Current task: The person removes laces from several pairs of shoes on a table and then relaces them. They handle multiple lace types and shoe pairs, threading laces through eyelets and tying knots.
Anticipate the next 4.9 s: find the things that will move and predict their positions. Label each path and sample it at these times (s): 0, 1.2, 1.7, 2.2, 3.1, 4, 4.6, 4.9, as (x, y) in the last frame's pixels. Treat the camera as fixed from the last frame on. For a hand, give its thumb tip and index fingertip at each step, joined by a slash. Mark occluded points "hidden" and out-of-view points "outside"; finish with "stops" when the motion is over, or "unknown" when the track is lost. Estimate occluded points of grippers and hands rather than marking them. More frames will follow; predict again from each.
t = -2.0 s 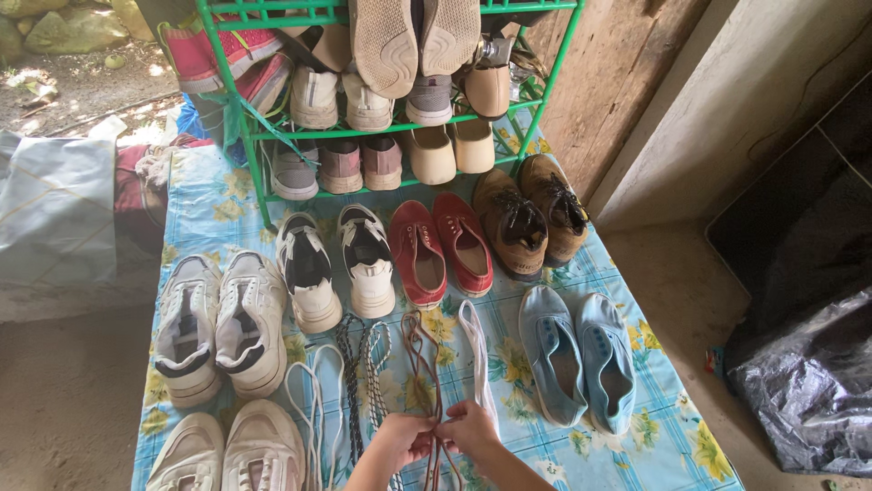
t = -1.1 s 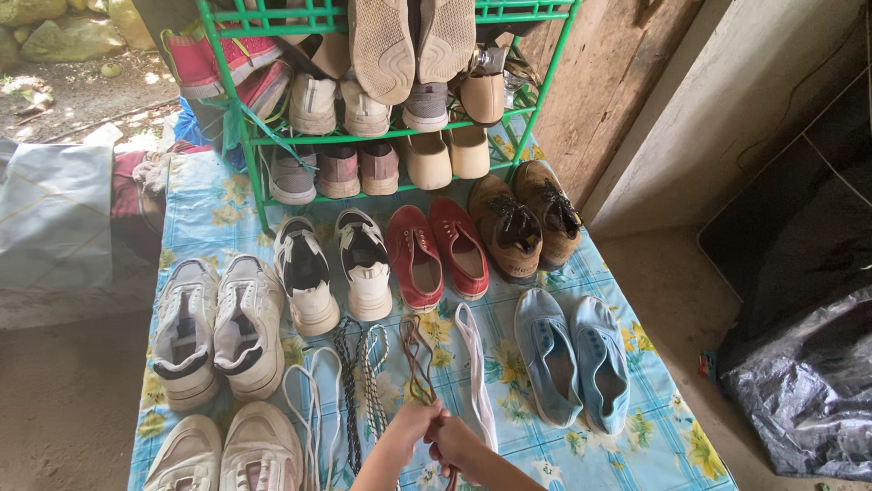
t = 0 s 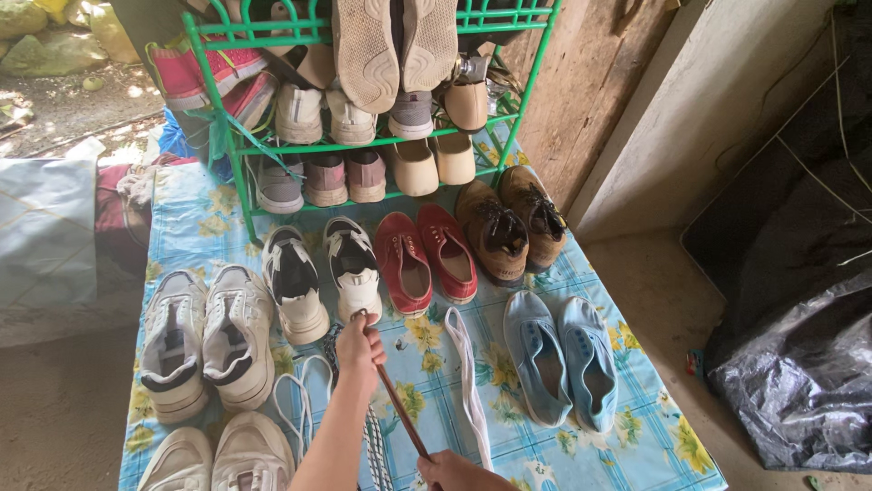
brown shoelace bundle: (399, 406) (394, 415) (395, 409) (401, 406) (414, 402) (421, 399) stops
left hand: (361, 318)/(371, 322) (374, 324)/(385, 327) (383, 378)/(377, 377) (391, 402)/(383, 390) (412, 447)/(407, 443) (410, 406)/(407, 375) (413, 384)/(403, 348) (389, 390)/(369, 349)

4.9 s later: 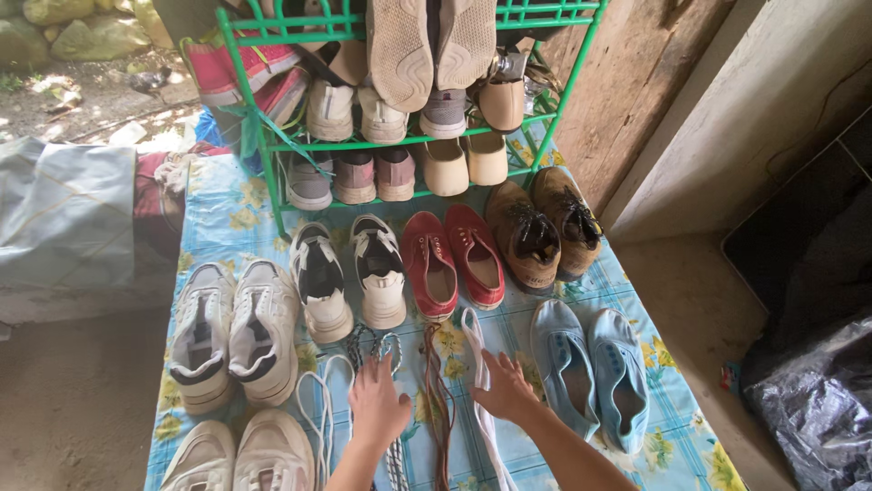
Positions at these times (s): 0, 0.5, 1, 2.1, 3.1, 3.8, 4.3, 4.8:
thick white shoelace bundle: (484, 404) (487, 412) (490, 417) (478, 401) (478, 401) (481, 393) (494, 406) (512, 399)
light blue canvas shoe: (564, 368) (564, 368) (564, 368) (564, 374) (576, 363) (583, 350) stops
light blue canvas shoe: (619, 381) (619, 381) (619, 381) (620, 385) (628, 365) (632, 333) stops
left hand: (404, 398)/(386, 355) (329, 416)/(287, 377) (291, 443)/(263, 413) (435, 412)/(428, 378) (534, 429)/(537, 400) (493, 435)/(491, 405) (498, 430)/(501, 422) (506, 411)/(505, 394)
right hand: (471, 394)/(485, 349) (456, 423)/(469, 371) (459, 453)/(464, 400) (544, 429)/(566, 384) (625, 431)/(632, 399) (567, 399)/(569, 365) (517, 445)/(523, 415) (532, 441)/(528, 440)

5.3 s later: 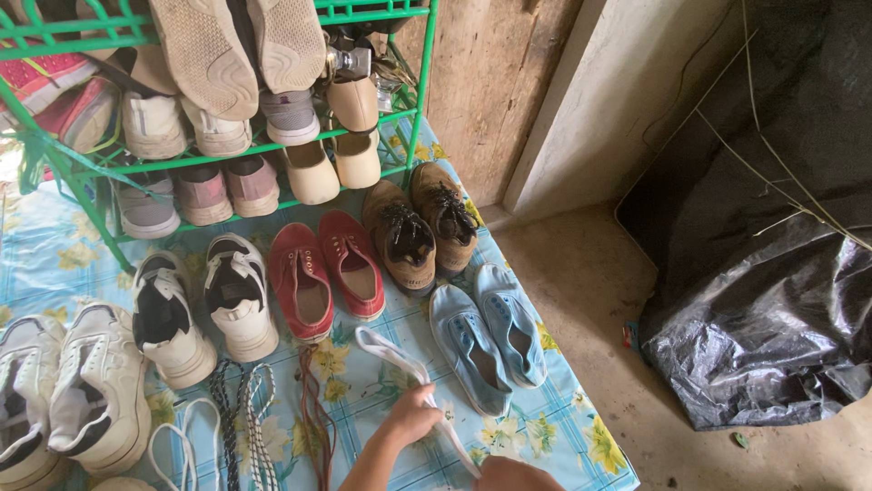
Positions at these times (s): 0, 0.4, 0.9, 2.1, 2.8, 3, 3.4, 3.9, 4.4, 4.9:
brown shoelace bundle: (316, 417) (316, 417) (340, 442) (397, 432) (402, 445) (400, 435) (398, 422) (414, 410) (420, 416) (420, 416)
thick white shoelace bundle: (435, 406) (443, 410) (449, 415) (449, 415) (449, 415) (446, 414) (430, 392) (437, 374) (439, 403) (439, 403)
white speckled shoelace bundle: (256, 430) (256, 430) (256, 430) (256, 430) (256, 430) (256, 430) (256, 430) (256, 430) (256, 430) (273, 448)
left hand: (436, 413)/(428, 385) (401, 408)/(401, 392) (355, 456)/(314, 455) (351, 355)/(359, 357) (373, 391)/(367, 367) (377, 401)/(376, 378) (385, 405)/(381, 377) (400, 386)/(397, 360) (316, 399)/(306, 385) (281, 448)/(262, 445)
right hand: outside/(496, 488) outside (389, 485)/(395, 477) outside outside (437, 457)/(447, 450) (401, 417)/(410, 375) (405, 387)/(417, 346) (381, 406)/(383, 393) outside/(344, 474)

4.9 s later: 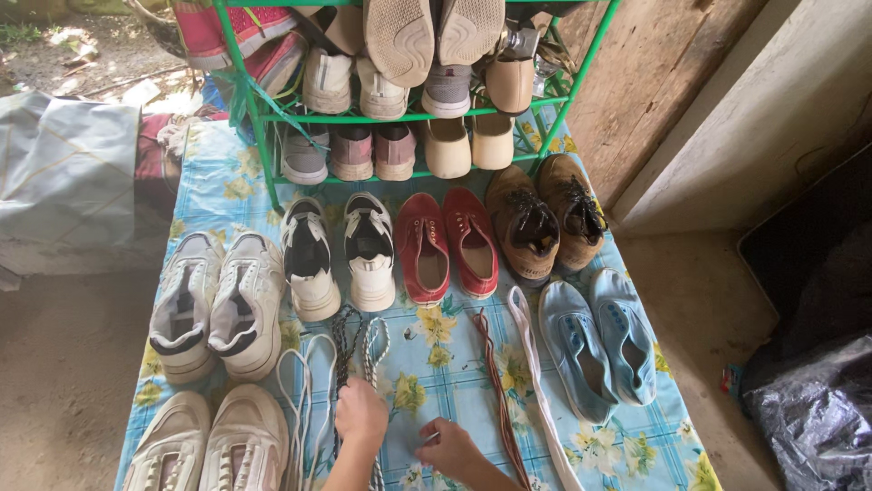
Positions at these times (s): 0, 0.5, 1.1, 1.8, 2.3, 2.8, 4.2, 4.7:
white speckled shoelace bundle: (371, 396) (411, 406) (436, 415) (440, 398) (448, 395) (450, 403) (456, 391) (460, 391)
left hand: (375, 397)/(359, 391) (416, 413)/(406, 409) (441, 414)/(438, 384) (452, 397)/(447, 374) (446, 382)/(441, 361) (446, 381)/(442, 358) (431, 358)/(434, 326) (433, 344)/(436, 320)
right hand: (421, 454)/(425, 437) (414, 447)/(426, 437) (411, 474)/(431, 432) (442, 458)/(448, 414) (421, 483)/(409, 460) (460, 485)/(467, 483) (492, 466)/(494, 469) (494, 463)/(499, 464)

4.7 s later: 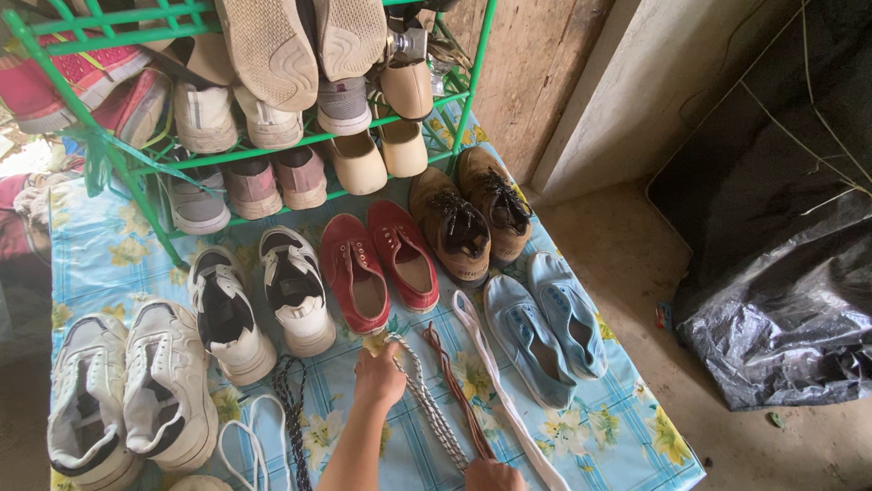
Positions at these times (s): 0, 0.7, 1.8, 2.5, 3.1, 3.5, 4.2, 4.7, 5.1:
white speckled shoelace bundle: (431, 412) (435, 420) (438, 439) stops
dark patterned shoelace bundle: (294, 423) (294, 423) (294, 423) (307, 460) (348, 449) (366, 455) (359, 452) (388, 452) (391, 454)
left hand: (393, 371)/(392, 344) (423, 434)/(435, 418) (351, 448)/(346, 430) (306, 467)/(299, 462) (337, 463)/(330, 451) (362, 456)/(348, 445) (365, 454)/(342, 434) (370, 429)/(353, 399) (384, 430)/(368, 394)
right hand: (480, 472)/(485, 471) (475, 464)/(478, 464) outside/(444, 488) outside outside outside (416, 489)/outside outside outside

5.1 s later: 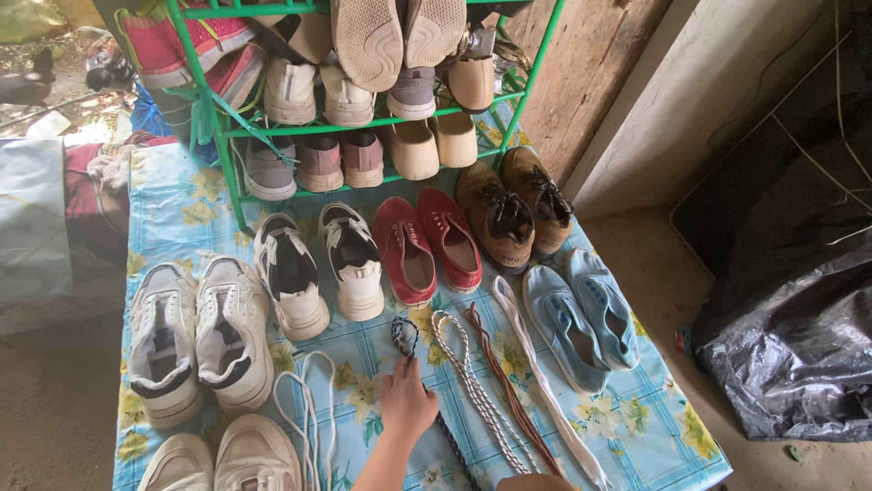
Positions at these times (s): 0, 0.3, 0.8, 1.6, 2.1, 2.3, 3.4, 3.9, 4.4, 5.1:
dark patterned shoelace bundle: (435, 412) (434, 393) stops
thin white shoelace bundle: (307, 421) (307, 421) (314, 427) (312, 427) (316, 427) (317, 426) (377, 407) (397, 407) (408, 402) (409, 404)
left hand: (427, 391)/(413, 359) (392, 387)/(379, 367) (339, 408)/(324, 393) (353, 402)/(327, 374) (366, 402)/(339, 367) (367, 400)/(347, 365) (380, 393)/(359, 392) (407, 459)/(391, 452) (415, 438)/(413, 450) (396, 448)/(404, 446)
right hand: outside outside outside (437, 489)/(446, 490) (439, 485)/outside (444, 485)/outside (412, 488)/(409, 486) (422, 466)/(425, 455) (421, 455)/(426, 440) (435, 449)/(439, 450)

